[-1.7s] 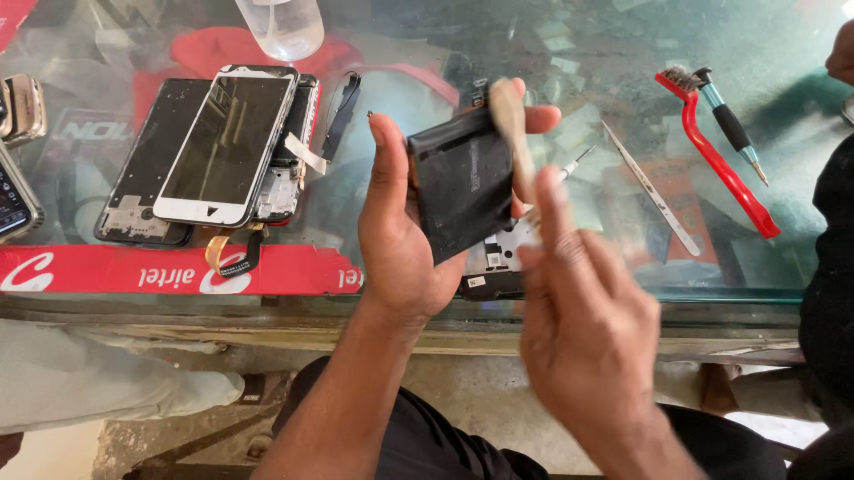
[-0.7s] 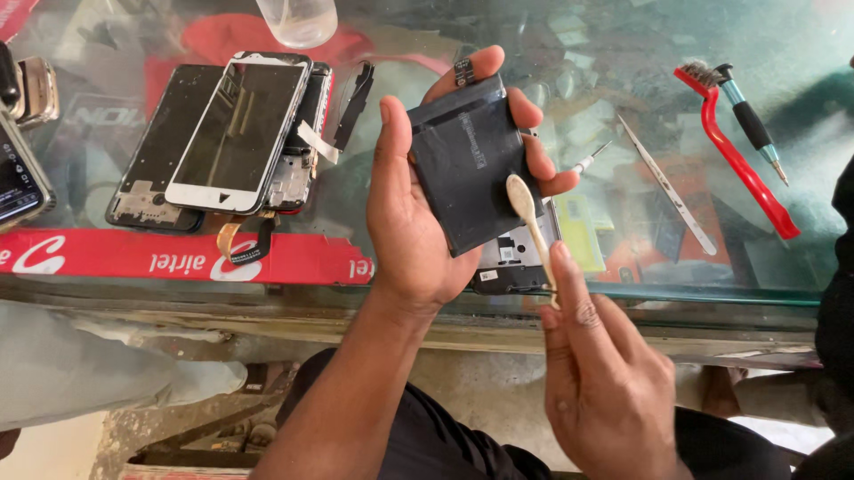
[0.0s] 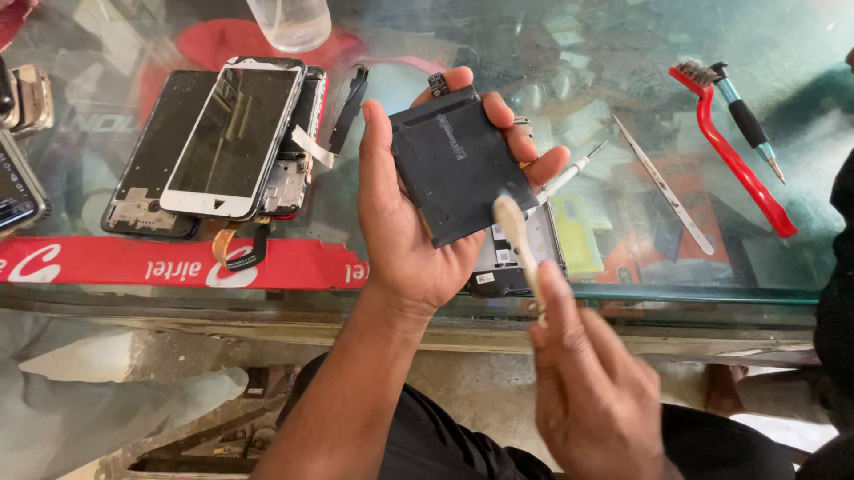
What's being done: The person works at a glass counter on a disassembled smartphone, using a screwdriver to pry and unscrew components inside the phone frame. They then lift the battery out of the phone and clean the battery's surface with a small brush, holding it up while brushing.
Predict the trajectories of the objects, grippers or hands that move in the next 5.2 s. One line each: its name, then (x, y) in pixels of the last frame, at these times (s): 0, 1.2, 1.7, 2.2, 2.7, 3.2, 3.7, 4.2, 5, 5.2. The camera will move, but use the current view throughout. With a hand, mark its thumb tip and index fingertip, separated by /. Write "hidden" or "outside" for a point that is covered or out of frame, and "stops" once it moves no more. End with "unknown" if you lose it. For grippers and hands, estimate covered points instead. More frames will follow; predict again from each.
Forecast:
black phone battery: (460, 167) (449, 167) (454, 168) (448, 169) (462, 174) (475, 172) (488, 169) (486, 174) (510, 205) (519, 212)
cream toothbrush with blue bristles: (528, 264) (538, 257) (461, 282) (520, 268) (554, 266) (494, 293) (532, 269) (585, 306) (588, 270) (621, 210)
left hand: (362, 101)/(456, 109) (365, 104)/(459, 100) (370, 104)/(467, 99) (364, 103)/(458, 104) (372, 106)/(465, 105) (381, 105)/(495, 77) (396, 102)/(506, 107) (476, 137)/(480, 87) (495, 136)/(513, 117) (511, 145)/(525, 126)
right hand: (529, 335)/(538, 272) (534, 322)/(547, 257) (486, 339)/(480, 273) (519, 328)/(534, 262) (545, 323)/(568, 264) (515, 349)/(520, 279) (539, 329)/(544, 260) (601, 342)/(605, 285) (610, 298)/(609, 235) (636, 269)/(648, 204)

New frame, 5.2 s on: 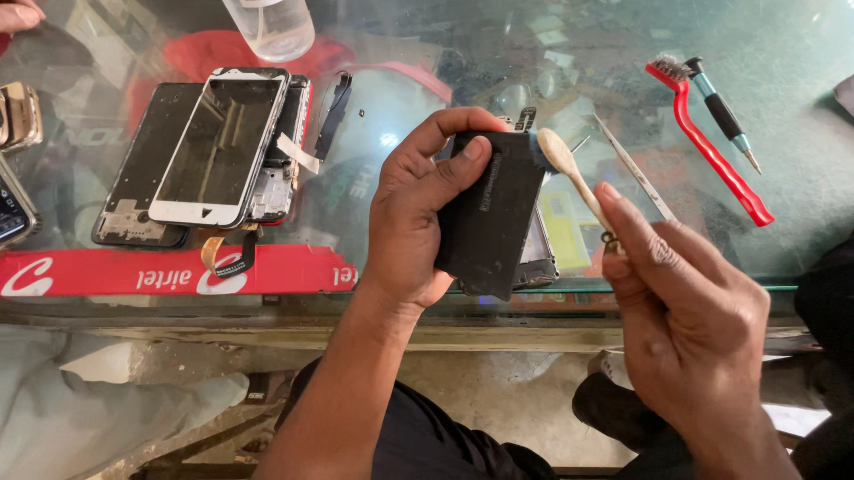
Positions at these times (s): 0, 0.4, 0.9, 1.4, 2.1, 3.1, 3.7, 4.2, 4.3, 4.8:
black phone battery: (492, 211) (510, 214) (504, 183) (527, 182) (529, 186) (525, 184) (514, 183) (518, 174) stops
cream toothbrush with blue bristles: (592, 205) (605, 236) (593, 220) (523, 220) (575, 198) (543, 235) (588, 267) (536, 301) (565, 277) (582, 266)
left hand: (480, 146)/(494, 127) (499, 155)/(509, 130) (467, 189)/(487, 103) (493, 187)/(515, 120) (499, 197)/(525, 121) (488, 191)/(510, 119) (481, 166)/(501, 112) (475, 157)/(496, 108) (473, 154)/(499, 111) (467, 154)/(491, 110)
right hand: (610, 262)/(616, 199) (618, 283)/(620, 224) (600, 275)/(614, 207) (553, 266)/(549, 197) (577, 270)/(583, 199) (562, 295)/(565, 229) (576, 329)/(592, 276) (550, 342)/(560, 291) (566, 327)/(584, 278) (569, 320)/(591, 266)

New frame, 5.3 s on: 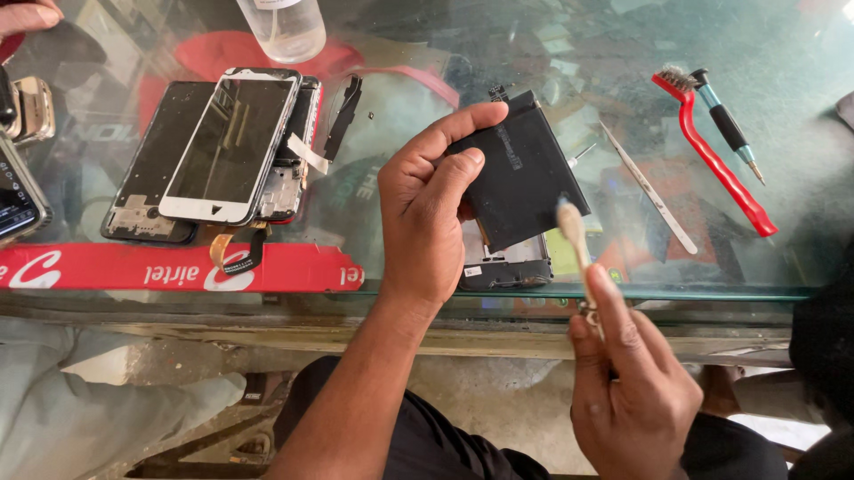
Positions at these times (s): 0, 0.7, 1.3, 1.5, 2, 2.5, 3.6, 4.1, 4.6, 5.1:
black phone battery: (522, 172) (492, 167) (498, 191) (498, 192) (490, 175) (489, 162) (491, 162) (430, 144) (400, 148) (395, 152)
cream toothbrush with blue bristles: (584, 267) (593, 284) (567, 253) (594, 188) (610, 216) (581, 201) (568, 217) (650, 192) (650, 180) (650, 180)
white precision screwdriver with black cap: (575, 160) (575, 160) (575, 160) (575, 160) (575, 160) (575, 160) (575, 160) (575, 160) (575, 160) (597, 164)
left hand: (474, 158)/(499, 114) (468, 143)/(465, 85) (477, 143)/(485, 112) (526, 184)/(497, 125) (486, 207)/(506, 123) (523, 171)/(526, 133) (522, 169)/(504, 143) (440, 135)/(411, 122) (401, 132)/(364, 131) (386, 139)/(357, 138)
right hand: (569, 323)/(588, 272) (594, 336)/(613, 282) (567, 304)/(584, 246) (589, 248)/(617, 180) (603, 275)/(627, 211) (566, 270)/(601, 199) (566, 286)/(580, 216) (646, 237)/(660, 186) (614, 220)/(600, 177) (611, 194)/(584, 166)

